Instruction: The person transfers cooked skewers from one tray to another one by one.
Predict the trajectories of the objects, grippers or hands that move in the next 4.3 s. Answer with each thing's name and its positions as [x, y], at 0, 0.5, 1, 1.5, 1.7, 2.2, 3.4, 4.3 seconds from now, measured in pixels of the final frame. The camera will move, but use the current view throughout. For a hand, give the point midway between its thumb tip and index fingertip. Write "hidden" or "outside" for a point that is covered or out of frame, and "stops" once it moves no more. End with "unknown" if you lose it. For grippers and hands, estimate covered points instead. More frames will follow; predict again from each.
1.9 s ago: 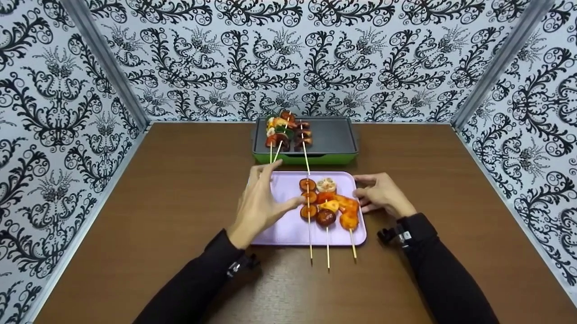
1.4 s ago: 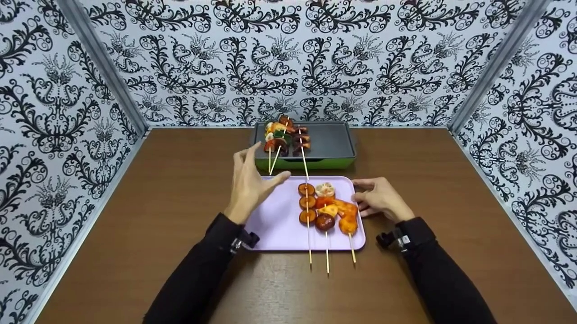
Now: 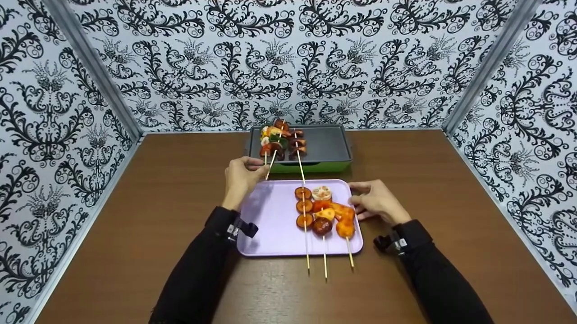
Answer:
vegetable skewer with red, white, yellow and green pieces: [265, 142] [265, 142] [260, 141] [261, 141] [262, 140] [266, 145] [278, 174] [283, 197]
left hand: [268, 167] [267, 169] [263, 169] [264, 170] [265, 172] [269, 179] [277, 215] [281, 240]

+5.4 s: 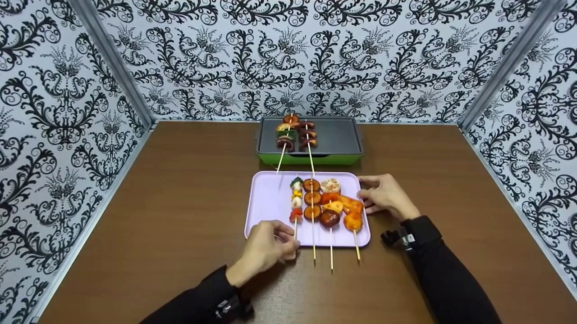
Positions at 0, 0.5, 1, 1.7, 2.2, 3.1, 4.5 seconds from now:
left hand: [297, 244] [300, 246] [299, 239] [291, 211] [289, 187] [289, 165] [282, 163]

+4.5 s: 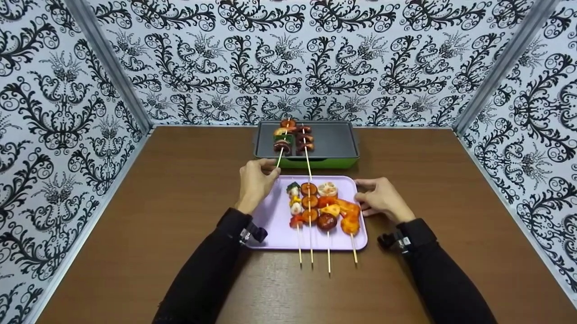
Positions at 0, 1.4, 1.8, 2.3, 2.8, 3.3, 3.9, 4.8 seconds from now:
mixed skewer with shrimp, green pepper and sausage: [284, 140] [283, 139] [282, 139] [281, 139] [284, 142] [283, 145] [276, 152] [275, 171]
left hand: [279, 167] [281, 171] [281, 171] [280, 172] [281, 178] [281, 184] [276, 193] [273, 214]

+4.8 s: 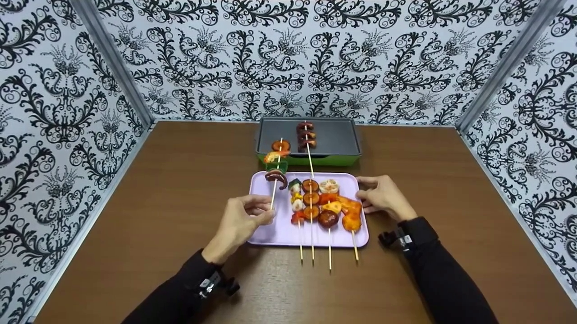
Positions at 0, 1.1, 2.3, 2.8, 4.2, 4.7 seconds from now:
mixed skewer with shrimp, green pepper and sausage: [277, 167] [277, 190] [280, 203] [279, 205] [288, 211] [288, 211]
left hand: [275, 211] [277, 235] [280, 245] [280, 245] [280, 206] [287, 191]

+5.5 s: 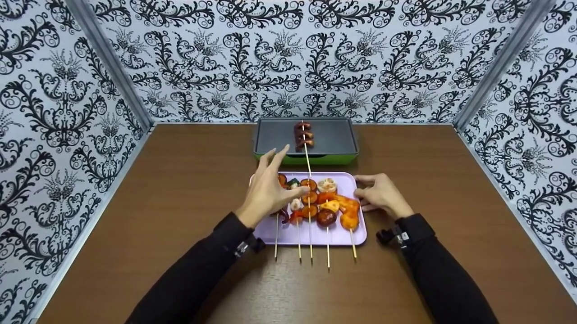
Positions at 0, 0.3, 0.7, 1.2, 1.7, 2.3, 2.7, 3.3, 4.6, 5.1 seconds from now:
skewer with three dark red octopus tentacles: [304, 142] [304, 142] [304, 142] [304, 142] [304, 143] [305, 144] [305, 144] [301, 143] [291, 151] [281, 157]
left hand: [300, 169] [305, 164] [310, 160] [310, 161] [307, 168] [305, 173] [304, 174] [301, 172] [291, 188] [280, 196]

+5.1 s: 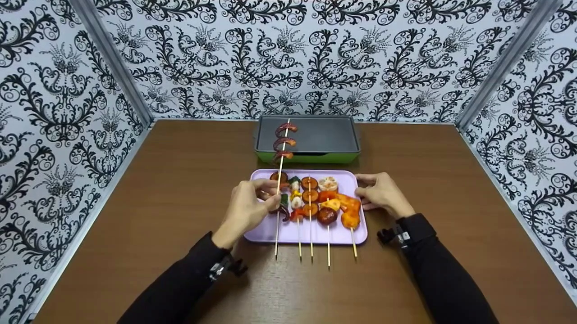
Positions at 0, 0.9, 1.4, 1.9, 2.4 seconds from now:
skewer with three dark red octopus tentacles: [283, 155] [262, 174] [258, 188] [260, 200] [257, 205]
left hand: [281, 194] [259, 214] [254, 228] [256, 239] [255, 243]

